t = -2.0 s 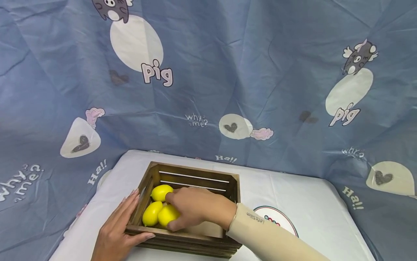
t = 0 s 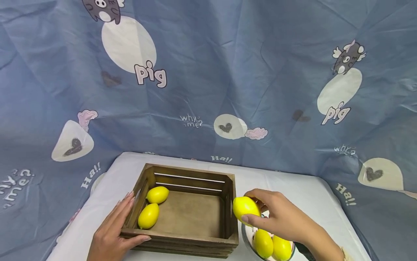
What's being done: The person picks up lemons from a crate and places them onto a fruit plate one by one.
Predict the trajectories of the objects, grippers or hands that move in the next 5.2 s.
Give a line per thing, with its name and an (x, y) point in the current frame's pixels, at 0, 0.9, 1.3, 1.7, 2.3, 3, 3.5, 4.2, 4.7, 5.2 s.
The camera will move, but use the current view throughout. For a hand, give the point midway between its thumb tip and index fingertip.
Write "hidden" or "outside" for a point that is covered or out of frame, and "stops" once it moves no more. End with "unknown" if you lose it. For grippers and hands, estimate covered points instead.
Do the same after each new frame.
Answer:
yellow lemon: (246, 210) (289, 222) (290, 229) (290, 231) (288, 231) (283, 228) stops
right hand: (238, 211) (282, 217) (281, 226) (283, 228) (280, 228) (279, 225) (278, 220) (255, 203) (229, 195) (204, 196)

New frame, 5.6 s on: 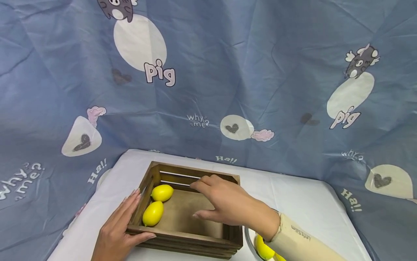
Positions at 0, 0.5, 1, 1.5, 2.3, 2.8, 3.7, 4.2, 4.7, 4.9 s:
yellow lemon: (153, 214) (153, 214) (153, 214) (151, 215) (151, 219) (153, 221) (156, 218) (157, 208) (163, 195) (165, 195)
right hand: (188, 200) (163, 209) (154, 214) (150, 217) (152, 220) (152, 222) (154, 220) (155, 208) (160, 195) (161, 194)

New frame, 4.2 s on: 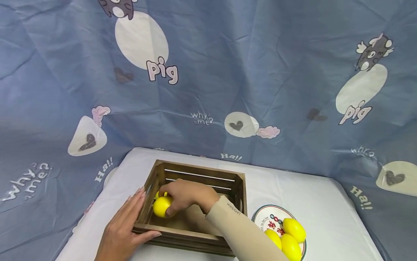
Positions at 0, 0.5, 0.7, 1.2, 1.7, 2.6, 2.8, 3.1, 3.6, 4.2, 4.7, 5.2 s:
yellow lemon: (162, 207) (168, 194) (169, 194) (181, 197) (198, 199) (238, 203) (251, 202) (268, 204) (282, 208) (285, 210) (284, 211) (280, 212)
right hand: (160, 206) (165, 193) (165, 193) (172, 196) (190, 199) (230, 202) (243, 201) (260, 202) (274, 206) (277, 206) (276, 206) (274, 207)

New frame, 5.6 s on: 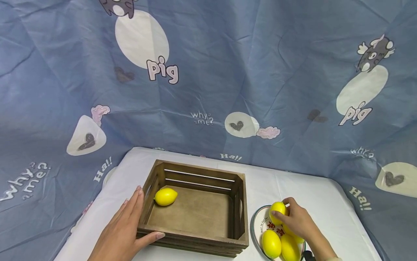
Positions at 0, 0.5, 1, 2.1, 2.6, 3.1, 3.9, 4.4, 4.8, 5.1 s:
right hand: (273, 207) (271, 209) (272, 208) (271, 207) (273, 205) (272, 202) (259, 191) (235, 190) (213, 190) (198, 193)

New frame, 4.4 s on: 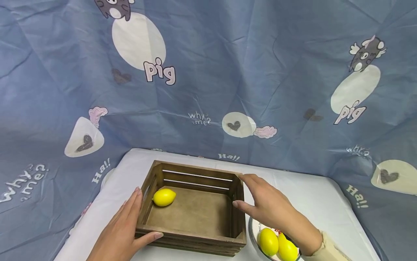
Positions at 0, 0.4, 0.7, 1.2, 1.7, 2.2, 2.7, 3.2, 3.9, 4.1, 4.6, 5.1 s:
yellow lemon: (164, 197) (164, 197) (164, 197) (164, 197) (164, 197) (164, 197) (162, 197) (162, 198) (163, 202) (166, 206) (167, 207) (170, 212)
right hand: (232, 189) (211, 189) (195, 192) (178, 198) (168, 201) (161, 201) (159, 200) (158, 200) (158, 205) (161, 208) (163, 210) (167, 216)

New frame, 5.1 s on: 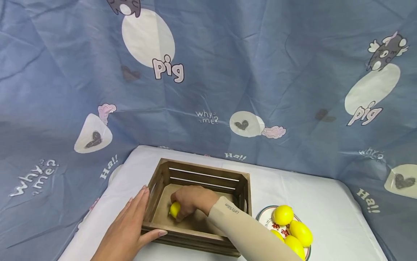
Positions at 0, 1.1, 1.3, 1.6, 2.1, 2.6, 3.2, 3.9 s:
yellow lemon: (176, 210) (201, 205) (212, 198) (236, 198) (266, 200) (269, 208) (266, 215) hidden
right hand: (174, 214) (195, 208) (203, 202) (225, 202) (253, 202) (258, 208) (258, 217) unknown

